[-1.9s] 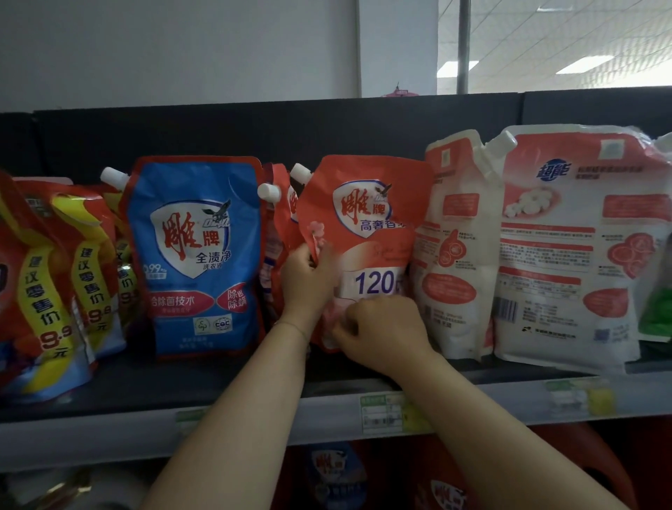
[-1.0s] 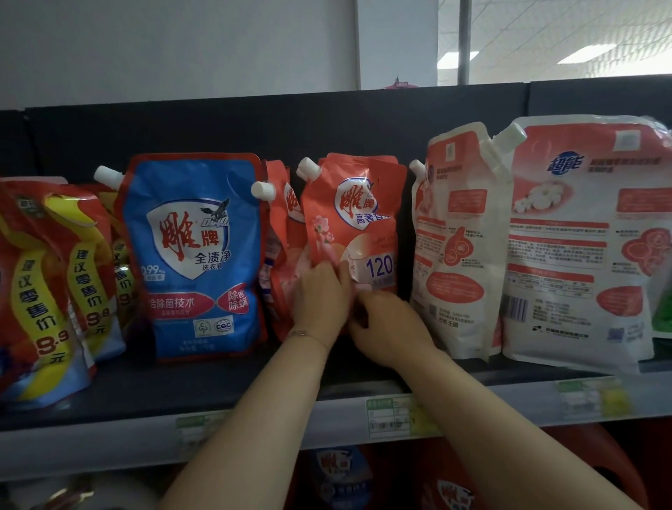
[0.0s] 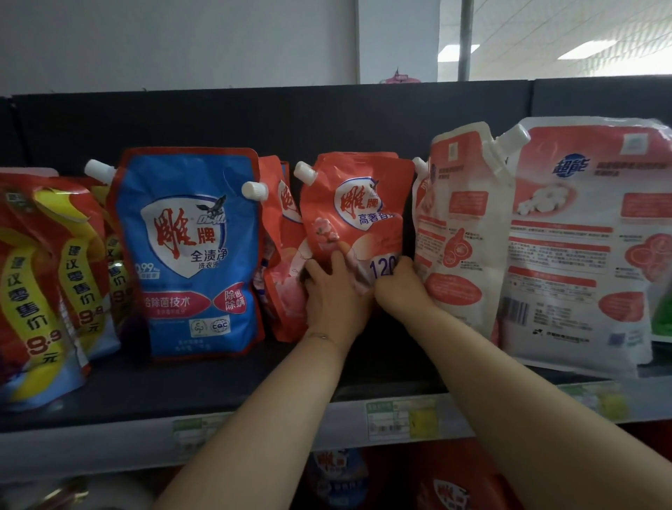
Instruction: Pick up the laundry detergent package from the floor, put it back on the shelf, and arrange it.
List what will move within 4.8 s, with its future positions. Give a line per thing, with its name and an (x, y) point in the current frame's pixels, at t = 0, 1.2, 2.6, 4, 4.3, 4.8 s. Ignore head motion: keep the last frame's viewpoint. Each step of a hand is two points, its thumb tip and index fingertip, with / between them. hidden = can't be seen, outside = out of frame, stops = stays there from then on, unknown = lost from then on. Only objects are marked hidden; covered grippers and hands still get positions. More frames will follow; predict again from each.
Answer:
red detergent pouch: (356, 233) (365, 235) (366, 236) (383, 235) hidden hidden
red detergent pouch: (284, 250) (284, 250) (286, 231) (255, 203) (353, 212) (358, 242)
left hand: (365, 282)/(332, 248) (342, 257)/(333, 243) (283, 231)/(285, 238) (145, 148)/(170, 164) (262, 185)/(276, 192) (354, 327)/(290, 236)
right hand: (381, 281)/(391, 264) (357, 289)/(359, 316) (322, 326)/(316, 279) (252, 313)/(326, 210) (353, 298)/(417, 211) (342, 339)/(394, 246)

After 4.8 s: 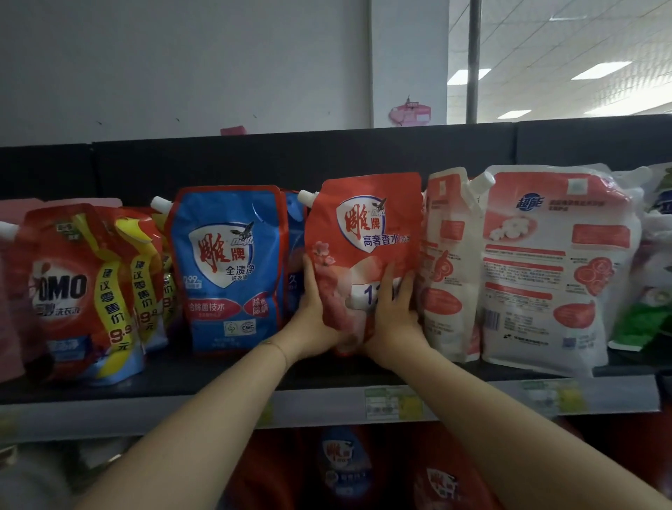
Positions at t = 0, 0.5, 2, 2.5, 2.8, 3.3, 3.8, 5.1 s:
red detergent pouch: (361, 261) (373, 258) (364, 257) (439, 190) stops
white and pink detergent pouch: (554, 268) (554, 268) (554, 268) (554, 268) (539, 263) (546, 264) (547, 267) (374, 241)
left hand: (358, 331)/(307, 255) (385, 342)/(329, 251) (357, 313)/(347, 317) (427, 324)/(414, 313) (460, 318)/(451, 325) (525, 312)/(496, 298) (520, 304)/(484, 279) (346, 263)/(338, 262)
right hand: (348, 341)/(392, 264) (375, 318)/(408, 255) (383, 319)/(385, 317) (437, 326)/(443, 335) (476, 315)/(479, 324) (541, 317)/(524, 321) (610, 326)/(591, 327) (407, 297)/(429, 266)

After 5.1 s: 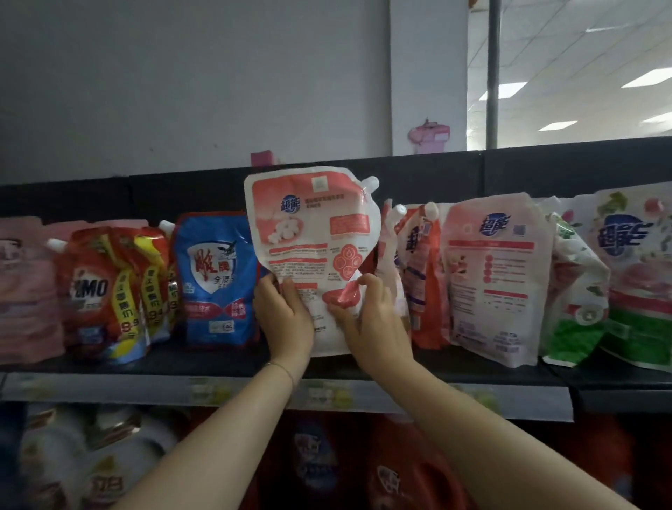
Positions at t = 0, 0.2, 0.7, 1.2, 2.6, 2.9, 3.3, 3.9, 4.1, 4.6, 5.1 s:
white and pink detergent pouch: (313, 258) (307, 283) (312, 284) (315, 284) (252, 279) stops
red detergent pouch: (427, 279) (427, 279) (427, 279) (434, 277) (348, 284) (296, 292) (303, 292) (329, 288) (331, 283) stops
left hand: (286, 275)/(285, 274) (290, 299)/(275, 290) (363, 318)/(364, 306) (358, 345)/(357, 319) (334, 293)/(344, 304) (284, 292)/(298, 300) (292, 283)/(295, 280) (302, 266)/(307, 265) (299, 273)/(308, 273) (299, 283)/(301, 286) (314, 311)/(307, 303)
right hand: (330, 304)/(357, 279) (320, 323)/(339, 288) (401, 298)/(407, 320) (424, 300)/(437, 319) (309, 326)/(307, 337) (268, 338)/(267, 346) (283, 328)/(288, 302) (292, 343)/(299, 288) (293, 337)/(303, 281) (292, 342)/(301, 282) (361, 317)/(366, 319)

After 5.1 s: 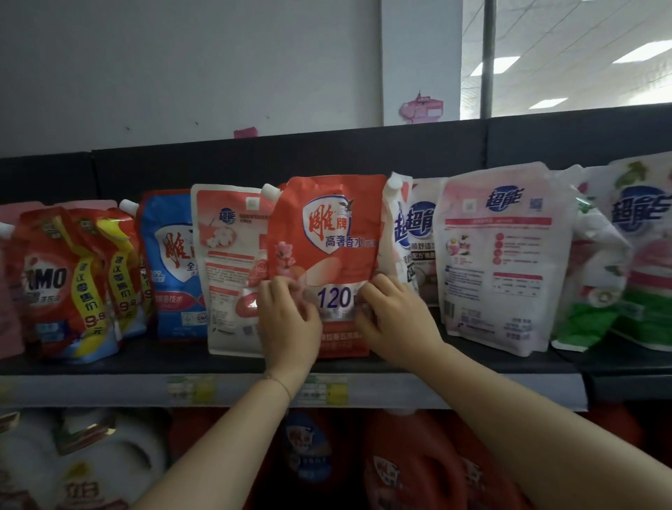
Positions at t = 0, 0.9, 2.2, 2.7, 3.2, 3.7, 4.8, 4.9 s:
white and pink detergent pouch: (398, 242) (411, 246) (410, 254) (424, 257) (430, 252) (429, 258) (453, 250) (452, 249)
rose-print white and green detergent pouch: (503, 258) (535, 249) (568, 252) stops
left hand: (306, 300)/(298, 291) (434, 310)/(412, 283) (417, 319)/(397, 307) (412, 317)/(419, 315) (437, 312)/(432, 314) (430, 310)/(403, 301) (439, 305)/(406, 290) (444, 300)/(404, 290)
right hand: (359, 306)/(364, 307) (472, 312)/(459, 293) (433, 298)/(434, 308) (457, 291)/(449, 293) (461, 263)/(438, 289) (452, 298)/(456, 284) (429, 312)/(447, 302) (429, 325)/(452, 319)

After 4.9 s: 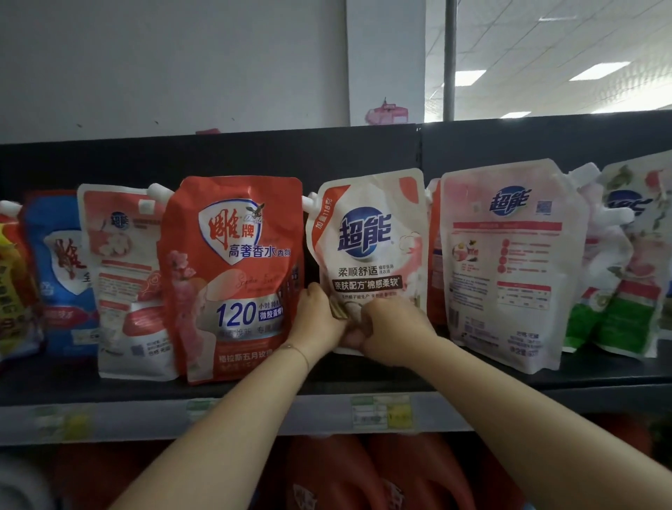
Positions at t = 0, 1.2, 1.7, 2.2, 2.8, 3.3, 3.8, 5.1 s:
white and pink detergent pouch: (126, 281) (126, 281) (126, 281) (116, 281) (72, 289) (25, 281) (49, 266) (366, 266)
left hand: (364, 311)/(328, 300) (286, 349)/(288, 328) (133, 346)/(121, 327) (104, 296)/(116, 306) (61, 284)/(75, 291) (9, 285)/(58, 295) (72, 280)/(111, 293) (325, 247)/(329, 259)
right hand: (342, 339)/(367, 332) (293, 354)/(303, 346) (148, 356)/(164, 355) (112, 332)/(147, 326) (71, 320)/(133, 302) (56, 295)/(68, 312) (91, 262)/(95, 287) (401, 275)/(391, 287)

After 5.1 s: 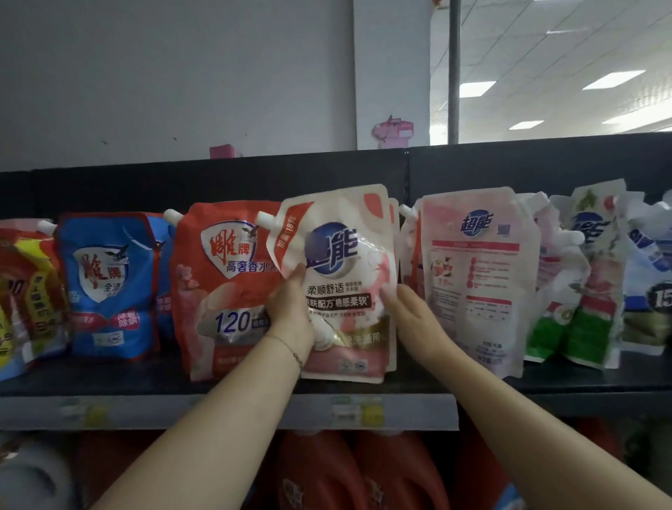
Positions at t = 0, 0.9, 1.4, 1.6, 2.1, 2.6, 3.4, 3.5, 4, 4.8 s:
white and pink detergent pouch: (339, 282) (356, 277) (355, 271) (354, 269) (360, 274) (356, 277) stops
rose-print white and green detergent pouch: (478, 279) (478, 279) (478, 279) (478, 279) (478, 279) (468, 278) (413, 280) (413, 281) (394, 283) (363, 286)
left hand: (312, 263)/(317, 274) (354, 308)/(326, 249) (359, 347)/(341, 271) (354, 343)/(339, 270) (381, 312)/(357, 276) (442, 342)/(433, 318) (413, 328)/(415, 318) (421, 356)/(413, 312) (397, 354)/(393, 313) (387, 321)/(371, 323)
right hand: (373, 289)/(369, 300) (359, 358)/(359, 278) (351, 345)/(370, 264) (350, 342)/(367, 262) (390, 319)/(395, 315) (520, 330)/(537, 365) (399, 329)/(407, 344) (420, 317)/(425, 331) (436, 328)/(443, 325) (450, 304)/(491, 285)

